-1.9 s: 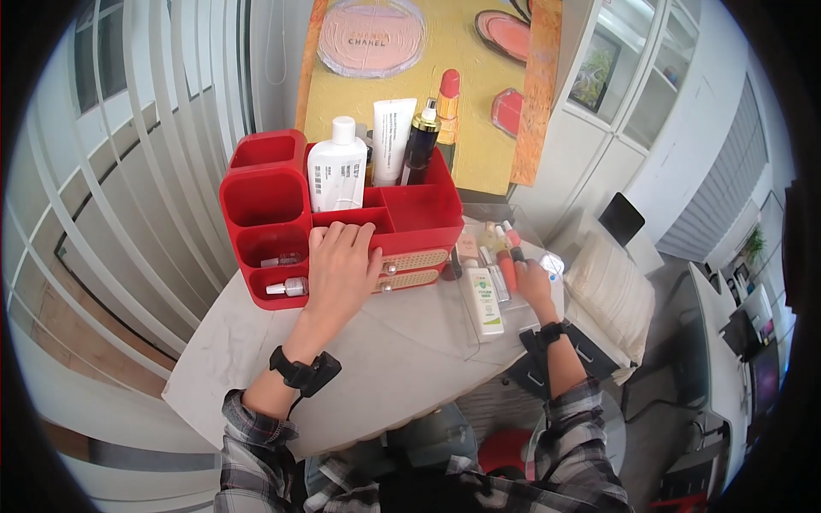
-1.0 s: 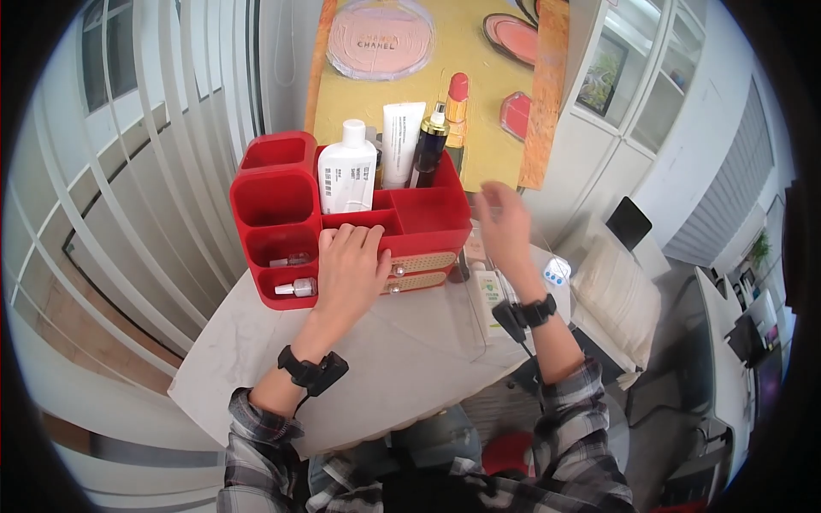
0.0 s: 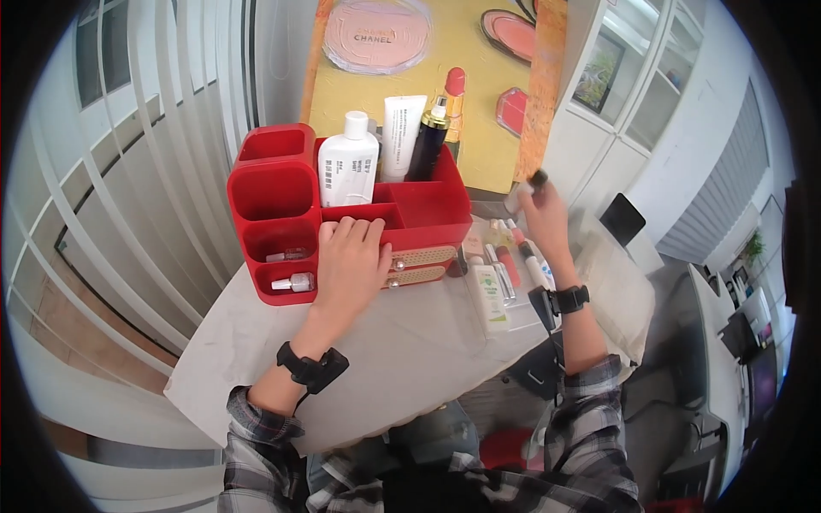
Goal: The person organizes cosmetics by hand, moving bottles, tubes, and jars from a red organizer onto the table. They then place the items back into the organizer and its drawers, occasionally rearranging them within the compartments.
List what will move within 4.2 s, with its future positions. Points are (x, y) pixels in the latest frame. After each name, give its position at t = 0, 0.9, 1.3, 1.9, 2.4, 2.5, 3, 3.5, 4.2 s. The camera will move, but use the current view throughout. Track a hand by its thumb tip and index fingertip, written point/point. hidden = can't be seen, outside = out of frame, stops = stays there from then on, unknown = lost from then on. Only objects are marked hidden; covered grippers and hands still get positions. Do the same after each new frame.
dark spray bottle with gold collar: (428, 142) (428, 142) (428, 142) (455, 135) (543, 250) (541, 269) (528, 283) (486, 244) (481, 242)
small pale bottle with black cap: (526, 190) (526, 253) hidden hidden hidden hidden hidden hidden hidden
right hand: (523, 193)/(531, 190) (514, 259)/(525, 264) (453, 169)/(469, 151) (447, 129)/(468, 129) (534, 237)/(551, 226) (532, 257)/(551, 243) (515, 274)/(535, 258) (473, 237)/(490, 232) (466, 232)/(486, 228)

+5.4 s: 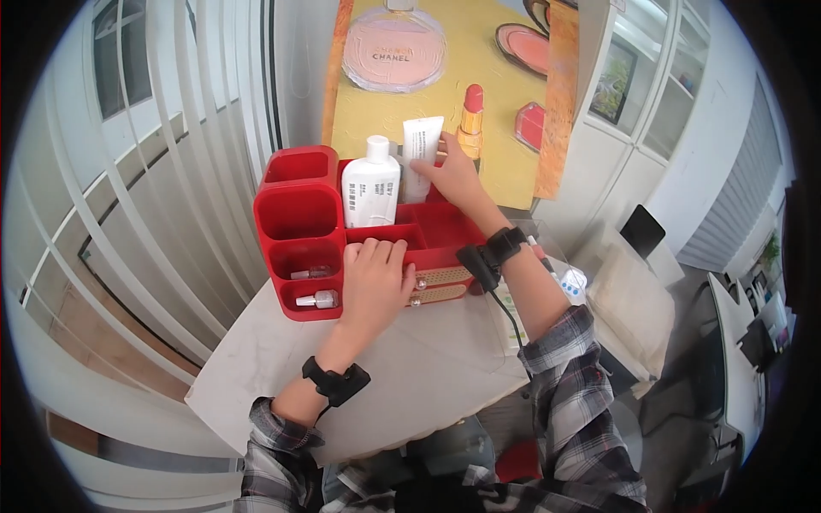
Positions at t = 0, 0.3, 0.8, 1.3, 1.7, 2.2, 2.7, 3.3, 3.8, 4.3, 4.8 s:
white squeeze tube: (419, 158) (428, 158) (545, 218) (519, 262) stops
large white lotion bottle: (372, 187) (372, 187) (372, 187) (372, 187) (372, 187) (372, 187) (372, 187) (372, 187) (373, 187) (464, 164) (542, 257)
right hand: (415, 162)/(436, 134) (417, 166)/(429, 164) (548, 199)/(546, 208) (520, 240)/(525, 254) (520, 245)/(527, 258) (526, 245)/(528, 249) (531, 246)/(534, 253) (390, 208)/(403, 181) (371, 211)/(392, 188) (470, 169)/(475, 157) (554, 254)/(545, 250)

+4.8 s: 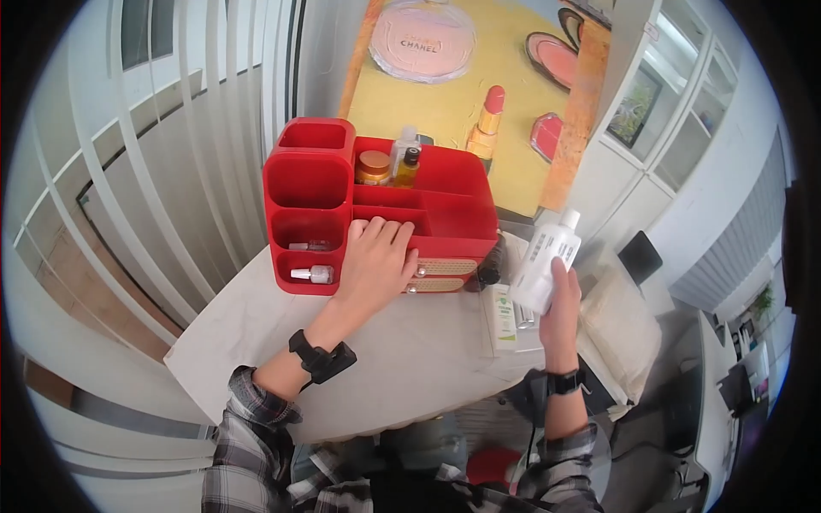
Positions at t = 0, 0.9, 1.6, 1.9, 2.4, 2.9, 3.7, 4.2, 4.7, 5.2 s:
large white lotion bottle: (545, 263) (340, 330) (285, 327) stops
amber jar with gold lid: (373, 168) (373, 168) (373, 168) (377, 169) (370, 170) (382, 136) (240, 345) stops
left hand: (412, 251)/(409, 227) (363, 344)/(351, 305) (379, 207)/(372, 159) (390, 163)/(381, 139) (382, 178)/(376, 158) (386, 150)/(385, 122) (248, 358)/(241, 330) (299, 267)/(287, 227) (436, 164)/(411, 127) (414, 156)/(400, 128)
right hand: (557, 262)/(549, 256) (415, 348)/(420, 327) (429, 350)/(428, 342) stops

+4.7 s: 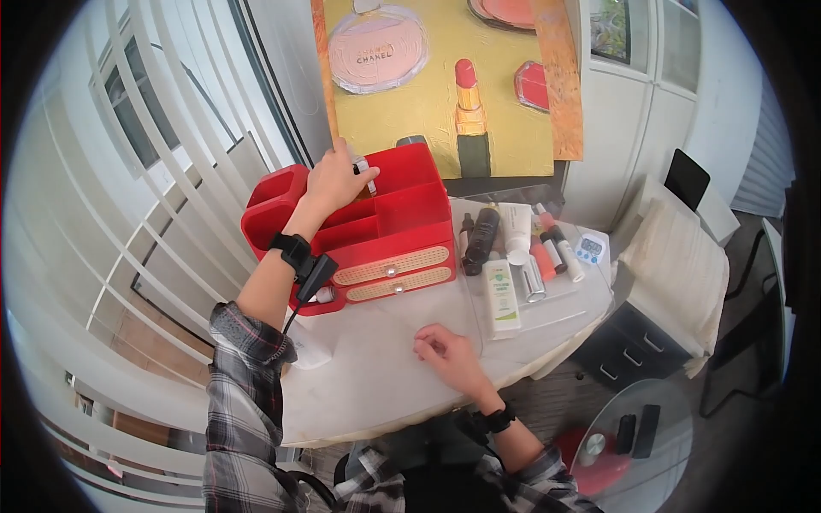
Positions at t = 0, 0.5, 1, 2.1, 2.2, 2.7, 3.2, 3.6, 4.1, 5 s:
large white lotion bottle: (310, 345) (310, 345) (310, 345) (310, 345) (310, 345) (310, 345) (310, 345) (310, 345) (298, 340) (271, 372)
yellow oil bottle with black cap: hidden hidden hidden (263, 198) (225, 229) (223, 353) (245, 363) (248, 365) (249, 370) (244, 372)
clear bottle with white label: (363, 172) (359, 171) (362, 173) (267, 161) (230, 196) (222, 330) (246, 343) stops
left hand: (374, 172)/(344, 149) (361, 171)/(340, 153) (370, 174)/(350, 164) (264, 162)/(247, 163) (226, 195)/(208, 202) (223, 331)/(211, 331) (251, 348)/(235, 350) (251, 348)/(237, 349) (250, 353)/(241, 342) (245, 351)/(230, 337)
right hand: (419, 345)/(420, 337) (418, 346)/(417, 339) (418, 346)/(417, 339) (418, 346)/(417, 338) (417, 347)/(417, 339) (416, 345)/(417, 341) (417, 344)/(416, 340) (409, 344)/(409, 338) (303, 363)/(307, 331) (308, 376)/(305, 352)

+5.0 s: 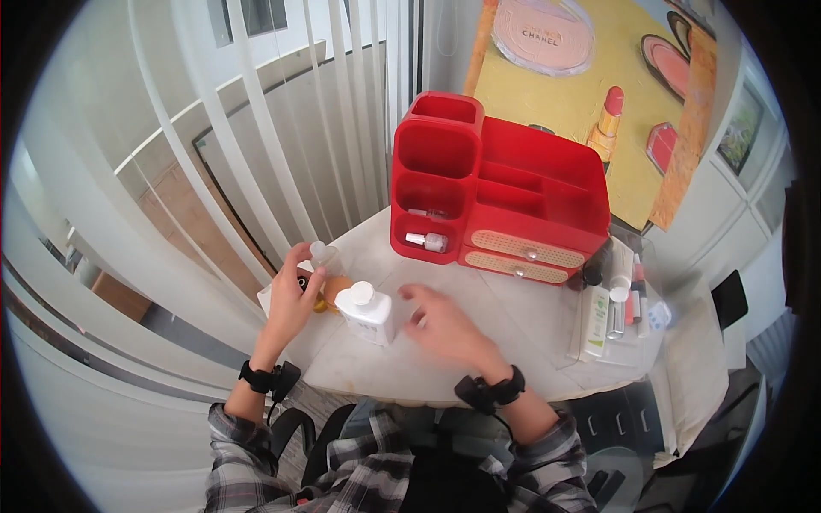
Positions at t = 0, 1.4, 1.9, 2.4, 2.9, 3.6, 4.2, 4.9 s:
small frosted dropper bottle: (428, 241) (430, 239) (359, 355) (325, 352) (331, 349) (328, 342) (334, 334) (334, 334)
left hand: (324, 271)/(309, 246) (304, 303)/(272, 265) (374, 374)/(354, 327) (338, 362)/(326, 341) (345, 358)/(331, 338) (342, 353)/(327, 331) stops
right hand: (398, 328)/(402, 299) (431, 240)/(429, 229) (361, 358)/(349, 338) (440, 94)/(438, 95) (425, 115)/(435, 125) (517, 209)/(515, 200) (420, 233)/(418, 210) (421, 233)/(424, 229)

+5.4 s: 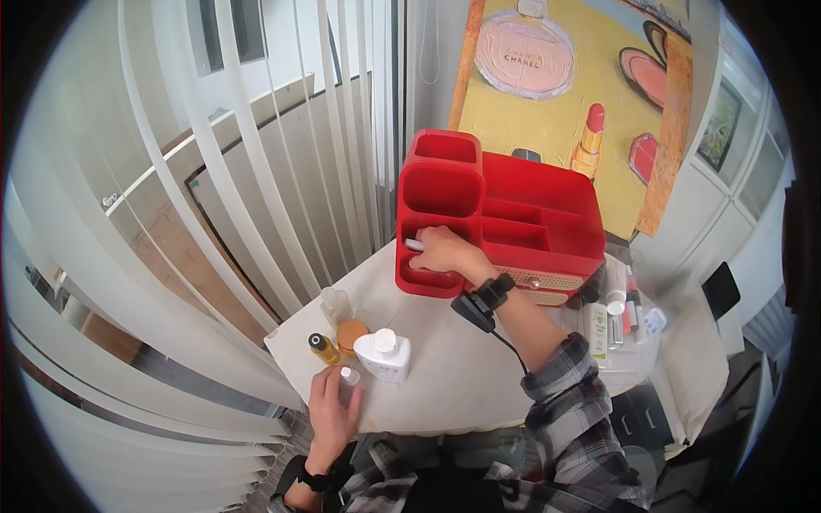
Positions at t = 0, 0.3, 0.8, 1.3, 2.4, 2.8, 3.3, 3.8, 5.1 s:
slim clear vial with white cap: (416, 245) (413, 236) (410, 317) stops
red drawer with woven front: (535, 280) (535, 280) (535, 280) (535, 280) (535, 280) (535, 280) (557, 280) (557, 285) (567, 309)
left hand: (360, 387)/(344, 370) (359, 385)/(343, 367) (361, 385)/(343, 368) (359, 386)/(342, 368) (357, 385)/(340, 365) (359, 383)/(339, 361) (428, 414)/(434, 400) (526, 365)/(534, 343) (505, 330)/(507, 295)
right hand: (415, 263)/(425, 250) (412, 248)/(414, 238) (405, 322)/(408, 318) (425, 268)/(429, 243) (440, 225)/(445, 216) (533, 301)/(521, 315) (546, 279)/(524, 289) (541, 283)/(522, 289) (513, 296)/(541, 276)

